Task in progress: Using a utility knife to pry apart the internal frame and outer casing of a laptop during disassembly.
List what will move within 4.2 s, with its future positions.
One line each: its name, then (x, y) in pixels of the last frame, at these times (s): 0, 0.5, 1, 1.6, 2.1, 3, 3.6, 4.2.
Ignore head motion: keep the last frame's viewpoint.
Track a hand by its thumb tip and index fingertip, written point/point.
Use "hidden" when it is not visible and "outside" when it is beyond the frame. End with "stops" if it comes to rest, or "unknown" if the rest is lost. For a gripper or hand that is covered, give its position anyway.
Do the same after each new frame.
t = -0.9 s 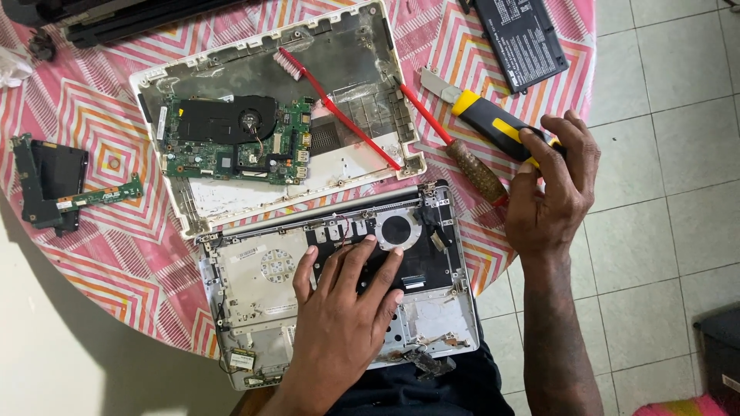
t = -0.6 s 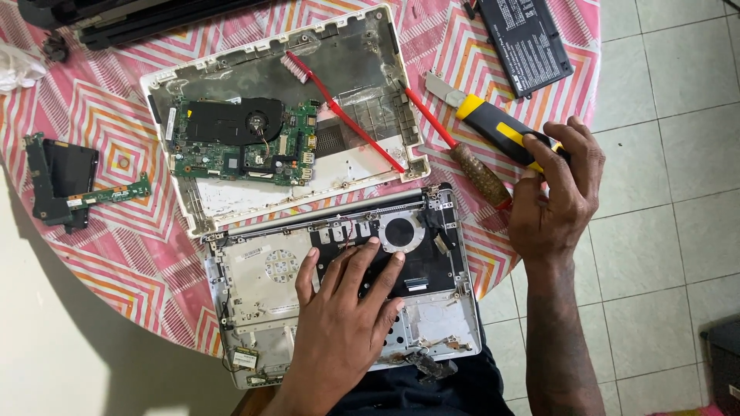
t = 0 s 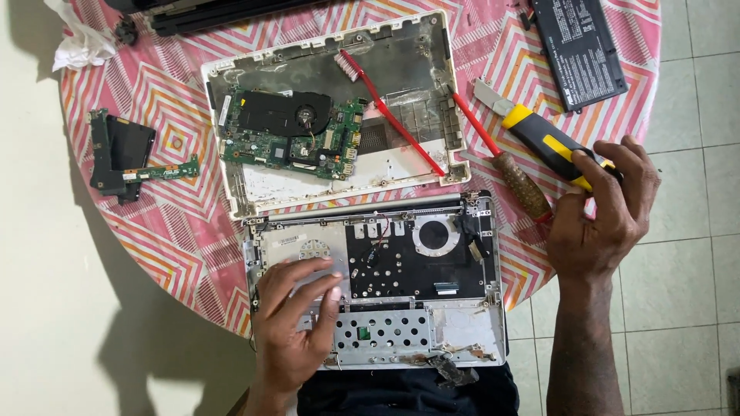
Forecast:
left hand: (336, 291)/(340, 278) (248, 290)/(231, 267) (255, 287)/(236, 263) (254, 284)/(238, 260) (253, 284)/(239, 262) (219, 281)/(211, 255) (271, 146)/(224, 106) (282, 146)/(249, 110)
right hand: (586, 194)/(577, 157) (482, 204)/(484, 205) (473, 201)/(463, 185) (480, 213)/(463, 185) (472, 200)/(460, 186) (503, 265)/(509, 252) (512, 281)/(517, 270) (498, 246)/(504, 243)

